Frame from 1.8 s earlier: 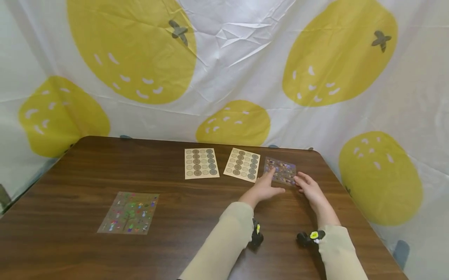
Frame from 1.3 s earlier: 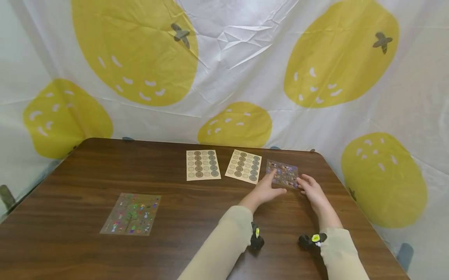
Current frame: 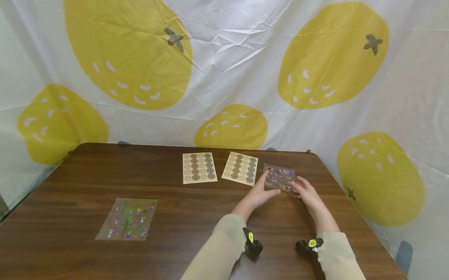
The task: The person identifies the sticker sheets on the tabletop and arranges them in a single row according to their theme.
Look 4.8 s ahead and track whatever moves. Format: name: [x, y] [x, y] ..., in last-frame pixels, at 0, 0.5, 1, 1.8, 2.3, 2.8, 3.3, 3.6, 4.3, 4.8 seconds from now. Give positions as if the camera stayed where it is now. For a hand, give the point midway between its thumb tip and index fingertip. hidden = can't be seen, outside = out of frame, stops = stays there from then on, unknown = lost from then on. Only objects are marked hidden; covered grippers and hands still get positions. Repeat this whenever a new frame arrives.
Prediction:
left hand: [273, 177] [272, 176] [271, 176] [270, 176] [267, 174] [266, 177] [264, 177] [263, 177] [262, 175] [259, 173]
right hand: [294, 177] [293, 176] [291, 177] [287, 177] [285, 179] [284, 180] [286, 179] [288, 177] [289, 172] [288, 170]

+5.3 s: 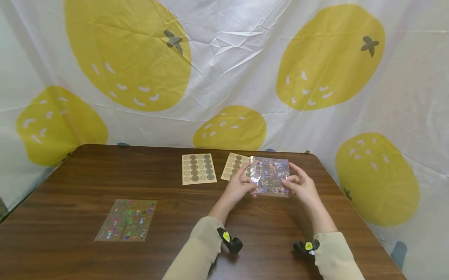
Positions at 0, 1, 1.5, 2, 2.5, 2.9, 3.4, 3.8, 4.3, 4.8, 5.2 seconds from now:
clear sticker sheet with purple and orange cartoon figures: [269, 177] [261, 176] [254, 178] [249, 180] [240, 183] [232, 188] [225, 192] [216, 198] [205, 204] [195, 208] [188, 210]
left hand: [255, 172] [244, 170] [237, 171] [231, 173] [223, 175] [216, 180] [209, 184] [201, 188] [191, 195] [180, 199] [175, 202]
right hand: [285, 170] [277, 169] [271, 169] [265, 170] [258, 172] [251, 176] [245, 179] [237, 183] [227, 188] [216, 191] [209, 193]

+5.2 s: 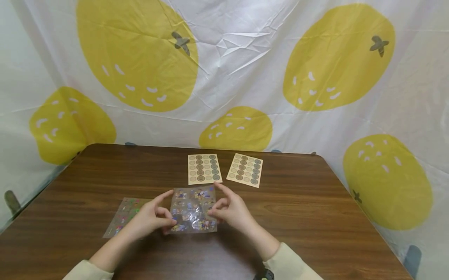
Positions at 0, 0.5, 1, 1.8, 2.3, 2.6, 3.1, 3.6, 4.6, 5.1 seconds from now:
clear sticker sheet with purple and orange cartoon figures: [194, 210] [190, 212] [187, 214] [185, 219] stops
left hand: [181, 201] [178, 204] [176, 204] [174, 210] [176, 212] [176, 212] [176, 212] [176, 212] [178, 207] [180, 199]
right hand: [215, 193] [211, 194] [208, 199] [203, 206] [203, 209] [203, 210] [203, 211] [202, 211] [203, 207] [205, 202]

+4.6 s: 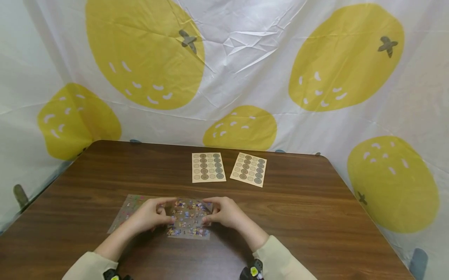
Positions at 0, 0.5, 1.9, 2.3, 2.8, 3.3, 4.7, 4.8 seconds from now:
left hand: [182, 205] [184, 197] [191, 180] [194, 176] [196, 171] [199, 167] [201, 162] [201, 162]
right hand: [207, 205] [209, 200] [217, 187] [221, 182] [223, 175] [224, 169] [222, 164] [222, 164]

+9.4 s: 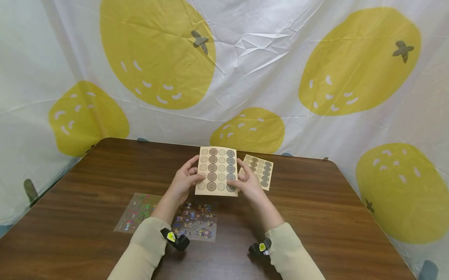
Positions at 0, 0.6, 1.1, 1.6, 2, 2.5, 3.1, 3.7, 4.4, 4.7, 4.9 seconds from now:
tan sheet of round stickers: [217, 171] [220, 176] [224, 180] [232, 186] [240, 192] [250, 203] [257, 210] [260, 216] [259, 222] stops
left hand: [206, 164] [208, 167] [212, 171] [218, 176] [224, 181] [233, 191] [240, 198] [244, 202] [244, 207] stops
right hand: [235, 168] [240, 169] [244, 173] [252, 179] [259, 185] [269, 193] [274, 198] [275, 204] [273, 209] stops

